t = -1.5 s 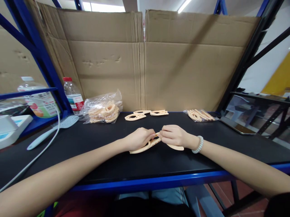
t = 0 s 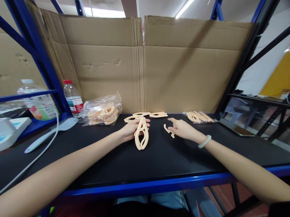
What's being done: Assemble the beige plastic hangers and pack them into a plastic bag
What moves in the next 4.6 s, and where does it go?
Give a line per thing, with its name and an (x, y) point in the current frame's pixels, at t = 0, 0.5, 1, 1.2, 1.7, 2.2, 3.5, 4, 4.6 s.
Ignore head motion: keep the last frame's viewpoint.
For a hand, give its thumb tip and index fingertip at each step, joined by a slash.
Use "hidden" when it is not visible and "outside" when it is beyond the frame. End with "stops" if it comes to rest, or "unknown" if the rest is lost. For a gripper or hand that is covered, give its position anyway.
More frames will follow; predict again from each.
beige folding hanger body: (140, 134) (147, 136) (147, 132) (147, 132) (143, 131) stops
curved beige hanger hook: (169, 131) (168, 122) stops
beige plastic hanger arm: (146, 134) (153, 138) (164, 129) (166, 129) (166, 126) (157, 129) (160, 122) stops
left hand: (146, 125)/(149, 121) (154, 129)/(155, 129) (152, 128)/(151, 131) (152, 127)/(151, 131) (144, 125)/(145, 130) (142, 123)/(144, 127) (145, 123)/(147, 129) (151, 126)/(150, 130) (148, 126)/(148, 126)
right hand: (168, 128)/(166, 119) (153, 147)/(152, 143) (161, 139)/(157, 141) (158, 141)/(158, 142) (159, 137)/(159, 142) (160, 137)/(157, 141) (162, 130)/(157, 130) (159, 137)/(147, 135) (158, 136)/(153, 136)

